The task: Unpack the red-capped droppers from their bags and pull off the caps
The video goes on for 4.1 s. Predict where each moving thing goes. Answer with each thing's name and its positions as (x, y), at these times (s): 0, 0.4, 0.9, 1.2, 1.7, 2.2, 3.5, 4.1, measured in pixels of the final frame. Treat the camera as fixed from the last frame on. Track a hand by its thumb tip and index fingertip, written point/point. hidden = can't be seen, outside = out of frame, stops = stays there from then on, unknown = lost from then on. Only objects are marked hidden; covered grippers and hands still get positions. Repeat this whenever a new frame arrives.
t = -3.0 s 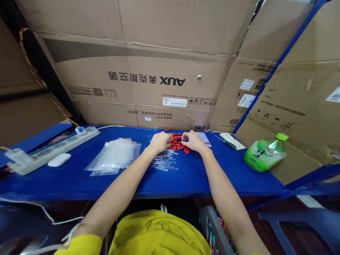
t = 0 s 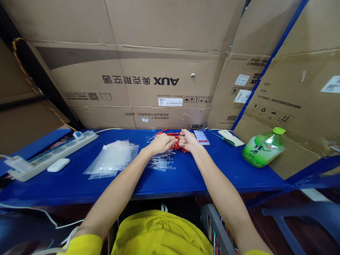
red-capped glass dropper: (178, 137) (178, 136) (176, 134) (182, 128) (182, 129) (175, 125) (178, 136) (177, 135)
left hand: (177, 141)/(172, 147) (176, 139)/(170, 145) (175, 136)/(168, 142) (174, 133)/(166, 140) (175, 135)/(168, 143) (172, 127)/(167, 136) (180, 137)/(168, 144) (179, 138)/(166, 143)
right hand: (181, 130)/(184, 134) (183, 129)/(186, 132) (180, 120)/(183, 130) (170, 128)/(175, 137) (178, 123)/(181, 136) (174, 129)/(178, 128) (179, 128)/(180, 136) (179, 126)/(179, 135)

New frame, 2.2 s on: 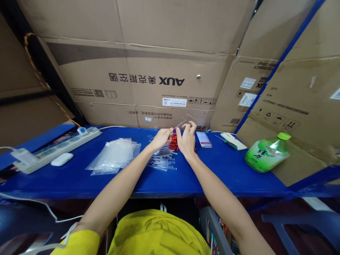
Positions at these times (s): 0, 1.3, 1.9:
red-capped glass dropper: (178, 125) (181, 136) (180, 135)
left hand: (175, 127)/(170, 136) (183, 138)/(171, 144) (183, 138)/(169, 143)
right hand: (177, 129)/(181, 128) (183, 128)/(183, 136) (183, 126)/(181, 135)

